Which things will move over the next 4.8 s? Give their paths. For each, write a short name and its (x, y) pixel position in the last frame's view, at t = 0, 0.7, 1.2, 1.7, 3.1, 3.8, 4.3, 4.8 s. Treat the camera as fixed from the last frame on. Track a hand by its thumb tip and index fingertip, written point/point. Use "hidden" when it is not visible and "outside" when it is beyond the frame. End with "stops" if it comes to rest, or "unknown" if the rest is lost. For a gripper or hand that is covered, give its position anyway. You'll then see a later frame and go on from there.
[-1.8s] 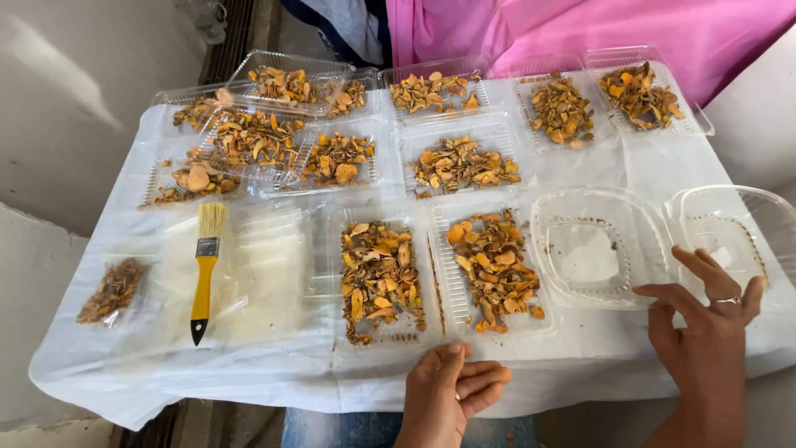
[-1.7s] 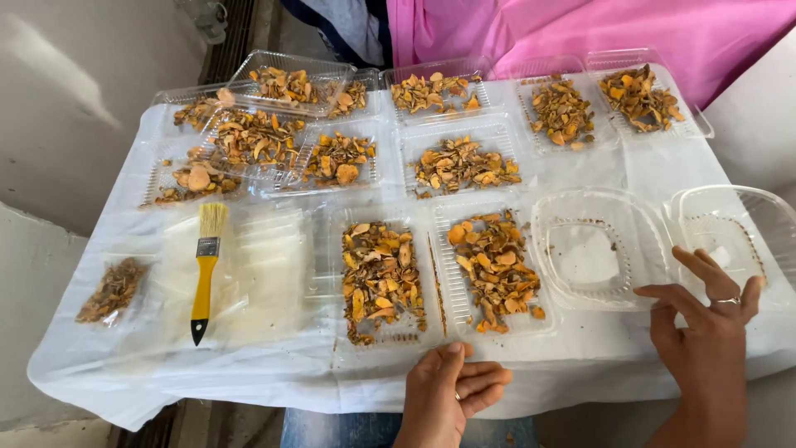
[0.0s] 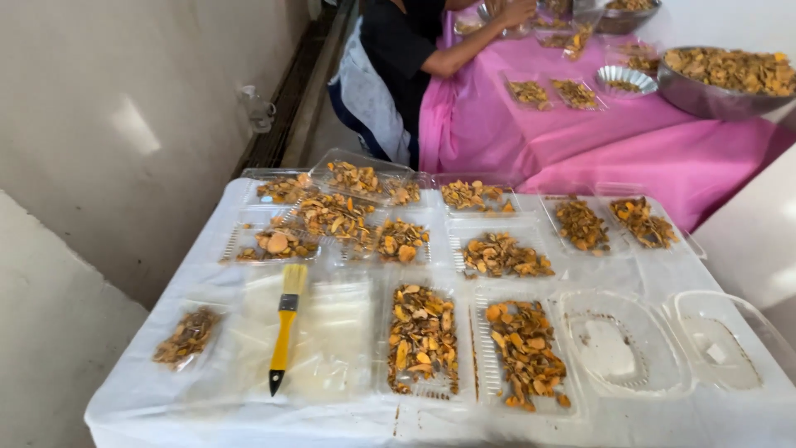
yellow-handled paintbrush: (286, 321) (286, 321) (287, 319) (247, 315) (315, 327) stops
empty clear plastic bag: hidden hidden hidden hidden (414, 329) (481, 359) (474, 357) outside

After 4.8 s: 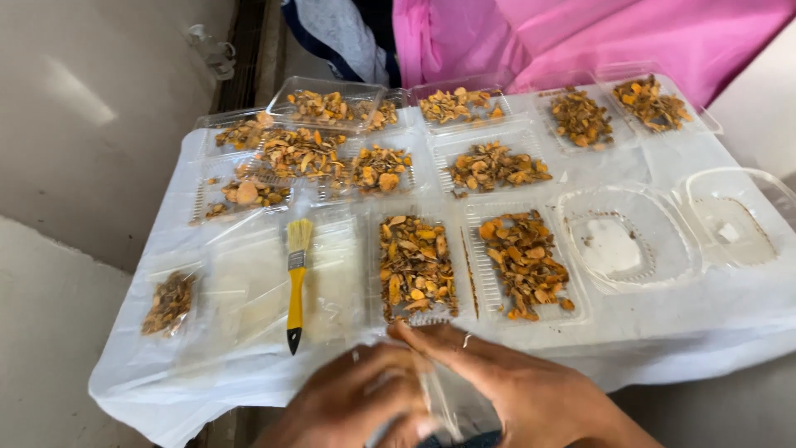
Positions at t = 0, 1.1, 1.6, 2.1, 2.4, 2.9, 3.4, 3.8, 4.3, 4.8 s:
yellow-handled paintbrush: (297, 279) hidden (297, 281) (294, 274) (446, 308) (473, 293) (487, 289) (447, 277) (422, 298) (488, 293)
empty clear plastic bag: (448, 401) (730, 203) (735, 212) stops
small dried turmeric slice: hidden hidden hidden hidden (523, 257) (529, 265) (550, 261) (636, 254) stops
left hand: (438, 416)/(415, 413) (391, 375)/(401, 346) (300, 320)/(292, 310) (294, 303)/(278, 272) (429, 341)/(421, 308) (462, 320)/(456, 294) (472, 322)/(470, 292) (430, 316)/(434, 293) (406, 326)/(401, 305) (482, 321)/(473, 301)
right hand: outside/(403, 328) (684, 191)/outside (514, 252)/(511, 253) (517, 263)/(501, 241) (525, 255)/(521, 238) (531, 271)/(535, 232) (553, 283)/(572, 234) (612, 250)/(618, 207) (518, 250)/(515, 253) (546, 259)/(539, 241)

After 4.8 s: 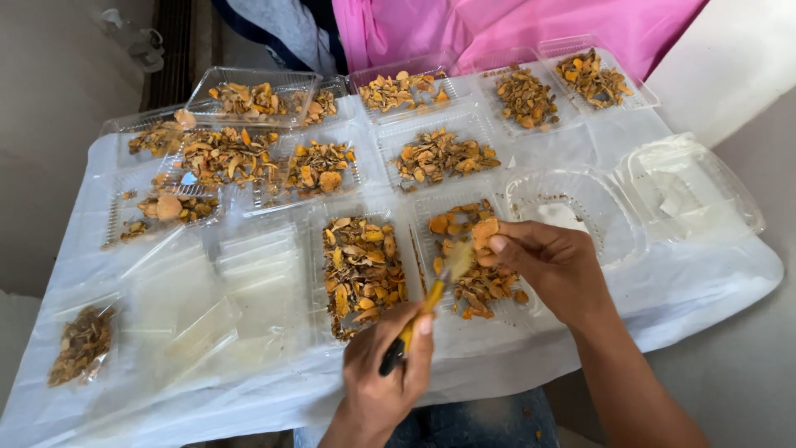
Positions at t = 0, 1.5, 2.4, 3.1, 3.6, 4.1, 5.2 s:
yellow-handled paintbrush: (432, 296) (372, 308) (433, 299) (399, 299) (398, 298) (431, 303) (387, 312)
broad dried turmeric slice: (485, 235) (554, 229) stops
left hand: (428, 326)/(418, 304) (357, 347)/(353, 323) (425, 329)/(420, 306) (393, 330)/(387, 310) (391, 339)/(382, 316) (426, 350)/(416, 323) (386, 338)/(372, 324)
right hand: (496, 247)/(488, 229) (453, 233)/(450, 238) (467, 235)/(469, 207) (507, 241)/(478, 225) (463, 242)/(462, 229) (472, 249)/(470, 231) (479, 264)/(476, 267)

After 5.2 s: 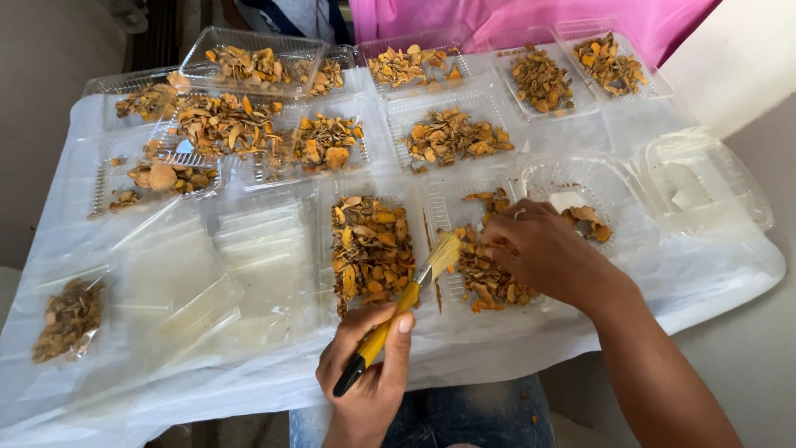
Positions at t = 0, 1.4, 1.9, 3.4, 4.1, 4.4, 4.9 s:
yellow-handled paintbrush: (408, 297) (389, 294) (445, 292) (422, 302) (436, 308) (410, 301) (393, 303)
dried turmeric slice: hidden hidden hidden (474, 248) (512, 238) (547, 225) (547, 224)
left hand: (408, 324)/(391, 309) (384, 320)/(372, 298) (451, 332)/(438, 312) (422, 338)/(410, 316) (436, 325)/(430, 312) (403, 323)/(399, 306) (387, 326)/(382, 310)
right hand: (493, 252)/(489, 255) (475, 231)/(458, 230) (481, 239)/(477, 229) (483, 254)/(477, 236) (526, 246)/(524, 233) (537, 240)/(542, 217) (452, 265)/(450, 262)

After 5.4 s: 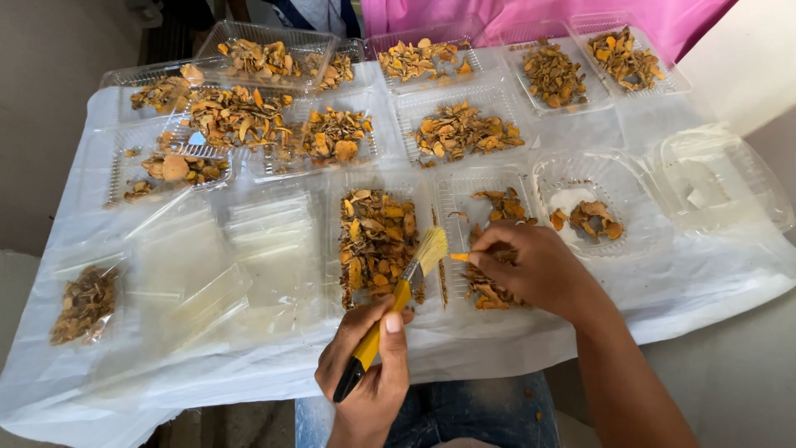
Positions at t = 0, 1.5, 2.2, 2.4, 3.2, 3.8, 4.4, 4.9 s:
yellow-handled paintbrush: (400, 296) (421, 288) (461, 299) (458, 298) (426, 291) (456, 303) (431, 297) (442, 300)
left hand: (395, 321)/(390, 304) (418, 310)/(410, 294) (460, 330)/(454, 313) (462, 333)/(453, 310) (426, 318)/(415, 299) (461, 339)/(455, 322) (430, 323)/(421, 305) (442, 330)/(432, 312)
right hand: (474, 261)/(475, 263) (546, 228)/(536, 231) (501, 243)/(497, 235) (504, 243)/(502, 238) (486, 243)/(479, 241) (504, 246)/(501, 233) (543, 247)/(538, 231) (497, 262)/(495, 250)

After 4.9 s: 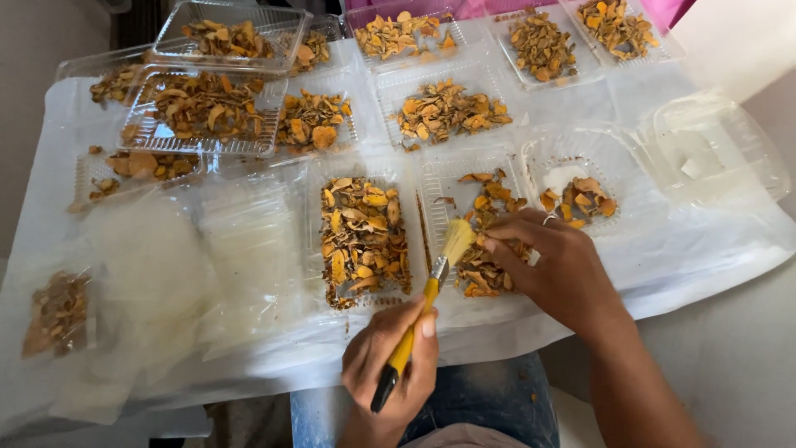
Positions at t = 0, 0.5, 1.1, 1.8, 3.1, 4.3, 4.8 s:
yellow-handled paintbrush: (429, 292) (441, 294) (403, 291) (448, 296) (436, 299) (408, 291) (427, 287)
dried turmeric slice: (479, 238) (495, 241) hidden hidden hidden hidden hidden
left hand: (429, 324)/(418, 305) (437, 320)/(432, 307) (400, 316)/(391, 299) (441, 323)/(438, 308) (437, 326)/(430, 307) (409, 317)/(400, 298) (422, 307)/(420, 290)
right hand: (487, 248)/(484, 236) (506, 244)/(499, 234) (489, 260)/(487, 261) (504, 243)/(497, 230) (496, 235)/(495, 226) (483, 233)/(463, 226) (486, 236)/(487, 214)

